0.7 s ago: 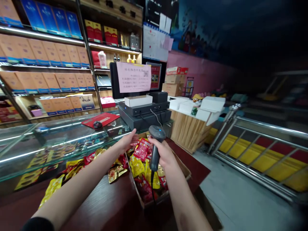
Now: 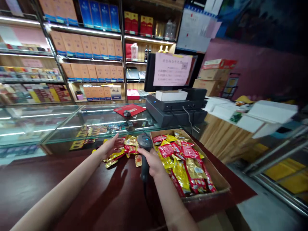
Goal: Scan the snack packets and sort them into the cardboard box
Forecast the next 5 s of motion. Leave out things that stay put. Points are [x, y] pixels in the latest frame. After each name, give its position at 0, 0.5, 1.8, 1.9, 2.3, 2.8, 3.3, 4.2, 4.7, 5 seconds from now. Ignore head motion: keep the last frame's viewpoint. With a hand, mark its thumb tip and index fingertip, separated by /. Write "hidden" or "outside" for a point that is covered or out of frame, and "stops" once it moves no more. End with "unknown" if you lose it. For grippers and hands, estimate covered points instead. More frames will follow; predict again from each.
handheld barcode scanner: [145, 153] [124, 162] [145, 165] [145, 164] [141, 165] [138, 164] [139, 164] [202, 159] [192, 160] [154, 162]
red snack packet: hidden hidden [135, 159] [134, 158] [131, 153] [131, 151] [131, 150] [174, 148] [166, 150] [166, 150]
left hand: [119, 134]/[124, 140] [115, 154]/[113, 148] [132, 161]/[131, 158] [134, 159]/[134, 158] [133, 152]/[133, 151] [134, 151]/[133, 150] [133, 152]/[131, 153] [178, 135]/[183, 149] [165, 136]/[166, 144] [131, 137]/[135, 143]
right hand: [137, 149]/[138, 148] [118, 156]/[120, 155] [140, 161]/[140, 158] [140, 160]/[140, 157] [132, 162]/[133, 163] [130, 161]/[131, 166] [130, 161]/[131, 166] [195, 150]/[192, 145] [185, 154]/[182, 149] [146, 158]/[146, 153]

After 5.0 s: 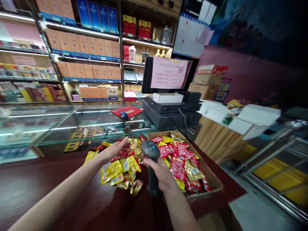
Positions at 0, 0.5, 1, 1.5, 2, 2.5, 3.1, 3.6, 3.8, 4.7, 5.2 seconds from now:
handheld barcode scanner: [152, 163] [128, 172] [125, 171] [131, 168] [134, 162] [132, 169] [133, 169] [161, 162] [181, 151] [156, 153] [125, 171]
yellow snack packet: [114, 169] [114, 169] [112, 170] [115, 155] [121, 160] [124, 159] [124, 159] [142, 156] [159, 145] [168, 140] [168, 140]
left hand: [128, 138]/[133, 144] [98, 150]/[106, 155] [110, 173]/[112, 162] [117, 158]/[116, 155] [123, 164]/[126, 158] [126, 158]/[124, 152] [127, 159]/[126, 153] [135, 138]/[147, 153] [154, 126]/[166, 143] [130, 129]/[140, 142] [95, 155]/[107, 160]
right hand: [144, 159]/[143, 154] [120, 168]/[121, 165] [117, 170]/[118, 165] [125, 163]/[125, 158] [126, 161]/[126, 157] [123, 167]/[124, 170] [124, 165]/[125, 166] [155, 156]/[154, 153] [174, 145]/[173, 142] [150, 147]/[148, 144] [118, 167]/[119, 165]

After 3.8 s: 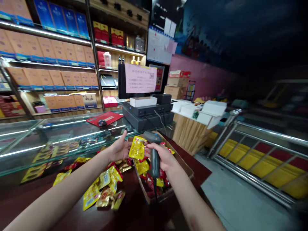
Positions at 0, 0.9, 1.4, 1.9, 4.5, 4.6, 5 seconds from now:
handheld barcode scanner: [154, 150] [132, 157] [104, 183] [104, 182] [157, 138] [158, 140] [138, 153]
yellow snack packet: [138, 148] [147, 141] [147, 141] [147, 141] hidden hidden hidden
yellow snack packet: [91, 196] [91, 196] [91, 196] [93, 189] [145, 142] stops
left hand: [129, 131]/[142, 145] [106, 138]/[118, 149] [65, 175]/[83, 177] [82, 185]/[81, 180] [125, 122]/[133, 128] [126, 123]/[134, 129] [107, 134]/[117, 140]
right hand: [148, 146]/[147, 143] [126, 153]/[124, 149] [95, 182]/[96, 179] [96, 181]/[97, 178] [152, 134]/[150, 133] [153, 134]/[151, 134] [132, 148]/[131, 146]

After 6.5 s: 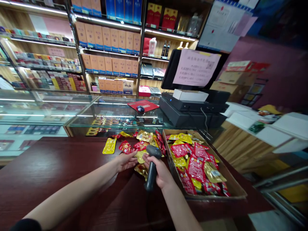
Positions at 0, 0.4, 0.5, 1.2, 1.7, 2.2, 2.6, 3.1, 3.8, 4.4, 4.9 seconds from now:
handheld barcode scanner: [153, 164] [153, 168] [157, 163] [153, 155] [149, 163] [149, 164] [160, 159] [176, 154] [198, 148] [162, 161] [158, 164]
gold snack packet: [141, 157] [141, 157] [142, 155] [137, 155] [136, 139] [137, 139] [144, 150] hidden hidden [193, 145] [193, 145]
right hand: [147, 158]/[146, 155] [148, 162]/[147, 158] [151, 158]/[151, 154] [148, 153]/[146, 148] [141, 159]/[143, 164] [141, 160]/[144, 166] [154, 154]/[153, 150] unknown

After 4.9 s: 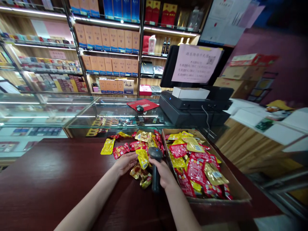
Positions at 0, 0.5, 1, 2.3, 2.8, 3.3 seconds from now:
handheld barcode scanner: [155, 165] [151, 156] [139, 162] [160, 161] [201, 159] [216, 142]
yellow snack packet: [142, 158] [138, 147] [134, 134] [142, 153] [168, 150] [178, 139]
left hand: [138, 155]/[138, 153] [136, 145]/[135, 144] [131, 132]/[128, 132] [140, 148]/[140, 147] [163, 132]/[168, 140] [178, 120]/[182, 125]
right hand: [149, 159]/[149, 157] [143, 154]/[144, 149] [130, 163]/[134, 165] [154, 154]/[153, 151] [192, 151]/[191, 148] [209, 134]/[207, 135]

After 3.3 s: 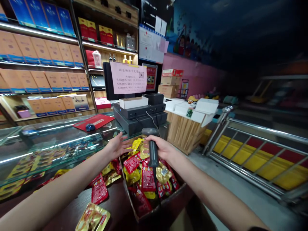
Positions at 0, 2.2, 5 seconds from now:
handheld barcode scanner: [152, 144] [83, 218] hidden
right hand: [146, 140]/[145, 141] [67, 223]/[73, 223] unknown

